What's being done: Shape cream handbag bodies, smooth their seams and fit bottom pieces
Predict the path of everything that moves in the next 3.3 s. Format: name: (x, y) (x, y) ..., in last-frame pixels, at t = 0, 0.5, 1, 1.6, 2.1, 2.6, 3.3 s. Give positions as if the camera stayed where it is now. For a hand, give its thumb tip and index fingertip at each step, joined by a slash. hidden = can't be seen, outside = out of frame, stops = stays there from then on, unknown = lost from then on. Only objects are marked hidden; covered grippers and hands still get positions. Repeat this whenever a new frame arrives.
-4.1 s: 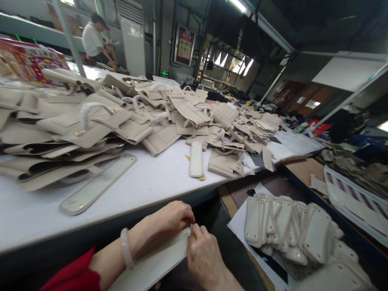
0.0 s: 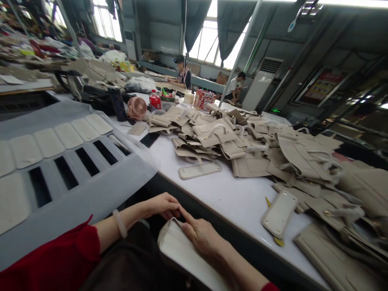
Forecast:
cream handbag body: (189, 257) (201, 256) (199, 255) (204, 254) (194, 255) (199, 257) (198, 256)
left hand: (182, 206)/(184, 209) (185, 228)/(186, 228) (191, 229)/(185, 230) (208, 257)/(207, 258) (220, 284)/(211, 289) (219, 284)/(211, 289) (217, 283)/(213, 286)
right hand: (185, 226)/(181, 208) (211, 243)/(201, 229) (210, 241)/(202, 234) (263, 271)/(235, 253) (208, 243)/(205, 237) unknown

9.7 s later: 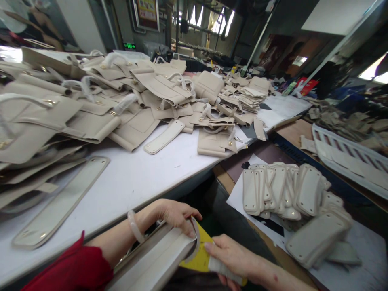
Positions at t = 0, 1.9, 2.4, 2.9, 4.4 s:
cream handbag body: (156, 259) (164, 260) (168, 255) (156, 269) (158, 264)
yellow notched scraper tool: (209, 257) hidden (182, 210) hidden (192, 204)
left hand: (194, 241)/(203, 221) (183, 218)/(186, 230) (183, 221)/(185, 233) (182, 222)/(178, 239) (180, 223)/(183, 207)

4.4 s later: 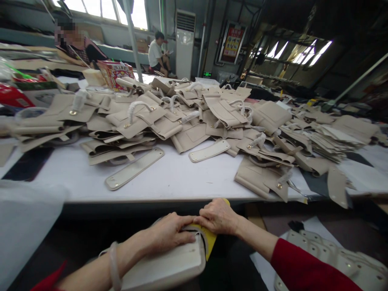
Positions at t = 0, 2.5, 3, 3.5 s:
yellow notched scraper tool: (212, 229) (110, 230) (110, 231) (114, 234)
right hand: (196, 219)/(208, 221) (77, 251)/(107, 235) (75, 256)/(106, 238) (78, 254)/(108, 241)

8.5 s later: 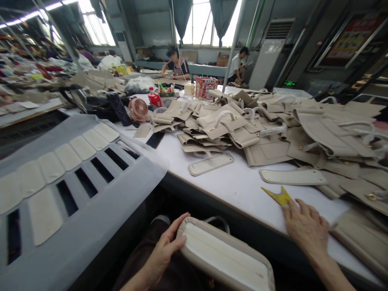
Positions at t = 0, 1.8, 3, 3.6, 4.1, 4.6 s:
cream handbag body: (224, 257) hidden (226, 240) (224, 254) stops
cream bottom panel with studs: hidden outside (255, 290) (224, 257) stops
right hand: (285, 208)/(288, 202) outside outside (276, 278)/outside (274, 276)/outside (276, 275)/outside

